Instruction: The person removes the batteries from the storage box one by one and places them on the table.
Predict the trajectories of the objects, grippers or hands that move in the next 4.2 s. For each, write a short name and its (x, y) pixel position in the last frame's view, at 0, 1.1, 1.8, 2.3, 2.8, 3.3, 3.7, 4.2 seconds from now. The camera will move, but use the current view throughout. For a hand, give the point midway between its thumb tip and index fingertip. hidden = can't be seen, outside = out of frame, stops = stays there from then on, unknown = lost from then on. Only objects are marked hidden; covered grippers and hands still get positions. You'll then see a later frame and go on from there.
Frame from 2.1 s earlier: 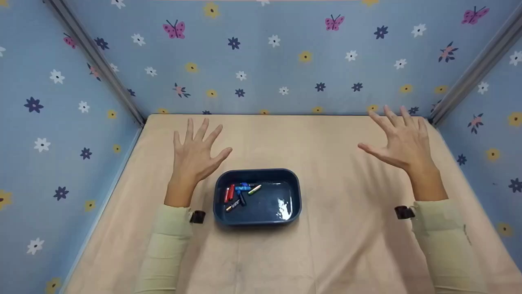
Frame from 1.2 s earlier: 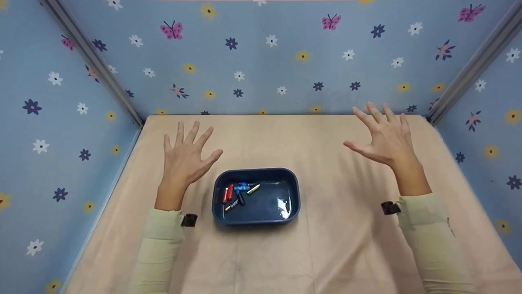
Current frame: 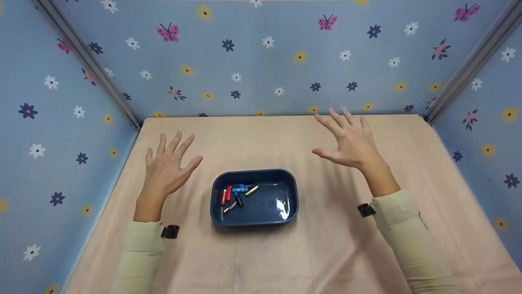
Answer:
right hand: (310, 130) (283, 154) (265, 164) (255, 171) (252, 180) (250, 186) (249, 189) (249, 192)

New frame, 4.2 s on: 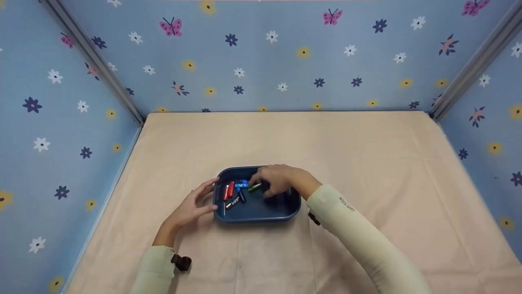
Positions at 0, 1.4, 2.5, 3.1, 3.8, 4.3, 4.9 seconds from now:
green battery: (255, 187) (255, 195) (256, 195) (258, 192) (265, 187) (273, 173) (298, 164)
right hand: (251, 188) (249, 193) (251, 194) (251, 190) (258, 185) (266, 171) (291, 162)

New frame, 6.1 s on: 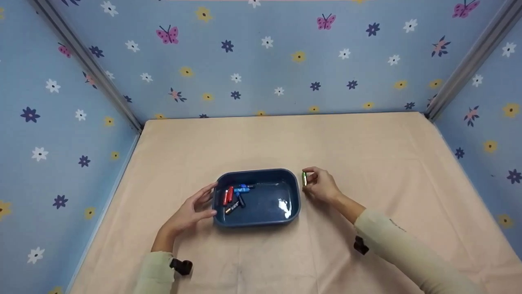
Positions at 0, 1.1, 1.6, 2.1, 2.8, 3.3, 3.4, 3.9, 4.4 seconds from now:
right hand: (298, 176) (298, 178) (299, 170) (290, 166) (278, 163) (262, 164) (259, 165) (241, 172) (237, 182)

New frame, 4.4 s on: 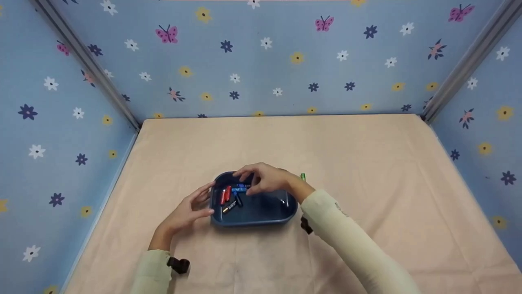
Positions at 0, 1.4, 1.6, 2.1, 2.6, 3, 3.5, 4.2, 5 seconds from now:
black battery with blue end: (238, 201) (238, 199) (237, 199) (240, 203) (239, 204) (240, 199) (243, 202) (251, 190) (265, 183)
right hand: (234, 181) (230, 195) (229, 196) (234, 201) (234, 201) (235, 196) (237, 200) (244, 188) (258, 181)

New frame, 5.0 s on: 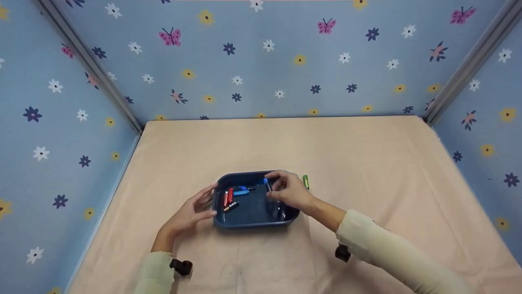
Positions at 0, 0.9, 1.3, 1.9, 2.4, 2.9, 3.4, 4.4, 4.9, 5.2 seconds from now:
black battery with blue end: (268, 185) (298, 179) (310, 174) (312, 174) (311, 178) stops
right hand: (261, 183) (291, 177) (303, 172) (306, 172) (305, 176) (304, 178) (304, 178) (304, 161) (296, 159) (288, 162)

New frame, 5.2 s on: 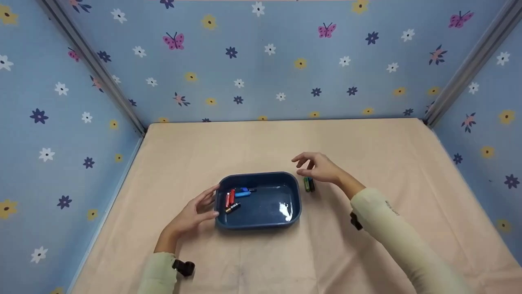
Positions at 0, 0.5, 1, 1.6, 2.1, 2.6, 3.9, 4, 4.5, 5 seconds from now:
dark blue battery: (248, 189) (248, 189) (248, 189) (248, 189) (248, 189) (248, 189) (258, 202) stops
right hand: (289, 163) (271, 163) (253, 167) (243, 173) (243, 185) (245, 190) (252, 200) (252, 200) stops

